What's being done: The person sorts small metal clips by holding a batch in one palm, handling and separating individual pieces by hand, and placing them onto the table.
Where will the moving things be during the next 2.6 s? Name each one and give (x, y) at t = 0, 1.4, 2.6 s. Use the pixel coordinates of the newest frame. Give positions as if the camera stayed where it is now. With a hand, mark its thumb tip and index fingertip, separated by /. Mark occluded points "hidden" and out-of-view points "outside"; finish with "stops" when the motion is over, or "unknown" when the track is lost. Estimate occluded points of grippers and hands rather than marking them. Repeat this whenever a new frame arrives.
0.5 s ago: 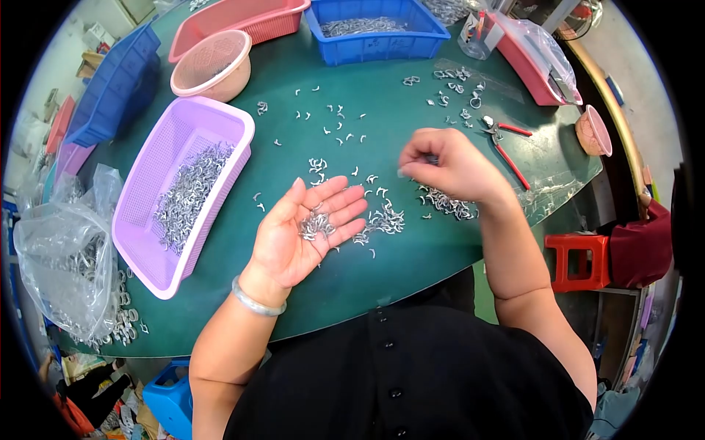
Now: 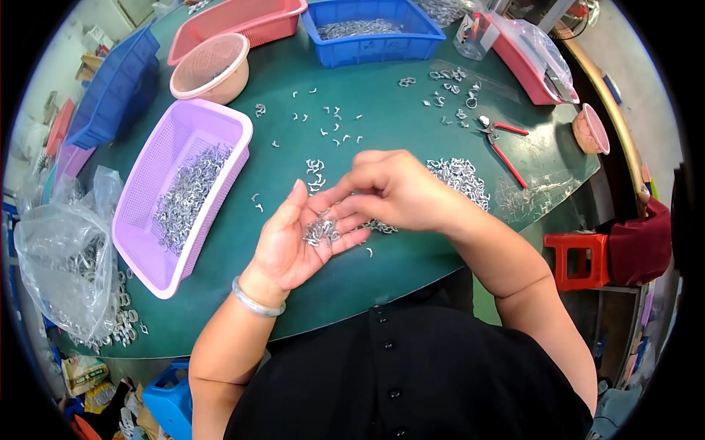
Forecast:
left hand: (297, 179)/(356, 188) (316, 192)/(338, 198) (315, 189)/(347, 204)

